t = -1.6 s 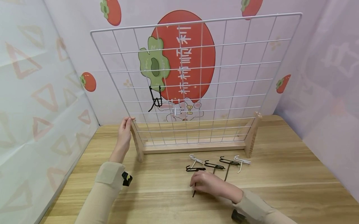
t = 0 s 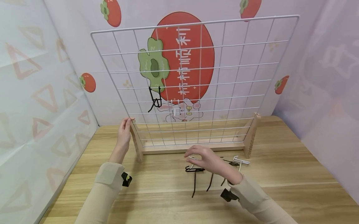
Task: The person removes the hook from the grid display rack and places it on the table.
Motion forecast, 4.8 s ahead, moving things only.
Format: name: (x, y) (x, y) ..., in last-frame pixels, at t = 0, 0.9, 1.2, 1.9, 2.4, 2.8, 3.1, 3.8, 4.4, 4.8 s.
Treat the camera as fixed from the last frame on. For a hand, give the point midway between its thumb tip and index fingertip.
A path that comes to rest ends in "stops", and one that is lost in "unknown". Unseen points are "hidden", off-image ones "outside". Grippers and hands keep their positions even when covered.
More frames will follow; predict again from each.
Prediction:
right hand: (186, 160) (179, 140) (178, 132) (175, 119) (174, 117) (173, 117) (172, 117) (173, 113) (173, 109) (174, 108)

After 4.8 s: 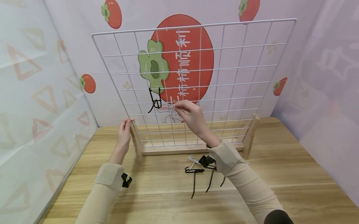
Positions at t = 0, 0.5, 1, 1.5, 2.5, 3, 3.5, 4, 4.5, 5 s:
white wire hook: (174, 107) (174, 108) (175, 114) (175, 123) (175, 141) (176, 149) (177, 154) (178, 159) (177, 162) (177, 163)
right hand: (173, 109) (174, 111) (175, 117) (175, 126) (175, 141) (174, 148) (174, 152) (174, 158) (174, 161) (174, 162)

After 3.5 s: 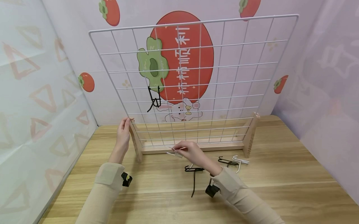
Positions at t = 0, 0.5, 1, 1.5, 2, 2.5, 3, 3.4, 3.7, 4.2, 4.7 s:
white wire hook: (177, 154) (178, 159) (177, 161) (177, 162) (177, 162) (176, 163) (176, 164) (175, 165) (175, 165) stops
right hand: (174, 152) (174, 157) (173, 160) (174, 162) (175, 162) (175, 165) (175, 168) (174, 170) (174, 171) (174, 172) (171, 170)

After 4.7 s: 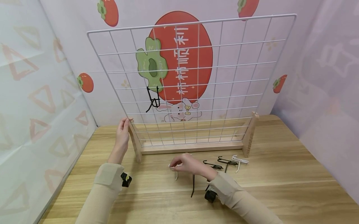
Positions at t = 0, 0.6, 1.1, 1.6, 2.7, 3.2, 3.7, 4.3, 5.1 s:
right hand: (171, 170) (170, 162) (168, 152) (165, 140) (158, 116) (151, 112) (147, 112) (146, 111) (147, 109)

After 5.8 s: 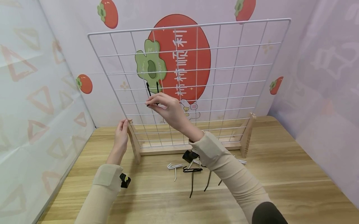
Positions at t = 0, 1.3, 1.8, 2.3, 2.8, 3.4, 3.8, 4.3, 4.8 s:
black wire hook: (153, 95) (158, 110) (160, 119) (164, 128) (165, 139) (165, 147) (164, 150) (166, 153) (166, 154)
right hand: (147, 106) (154, 120) (157, 128) (163, 136) (165, 146) (164, 151) (162, 154) stops

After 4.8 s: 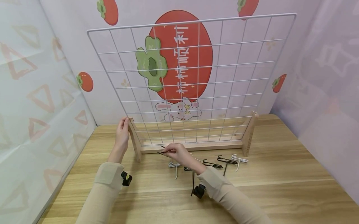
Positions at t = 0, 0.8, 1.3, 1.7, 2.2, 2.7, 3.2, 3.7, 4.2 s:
black wire hook: (167, 153) (167, 155) (167, 157) (166, 158) (165, 160) (164, 161) (164, 162) stops
right hand: (163, 155) (162, 159) (162, 160) (161, 162) (159, 166) (158, 170) (158, 170) (161, 166) (170, 162)

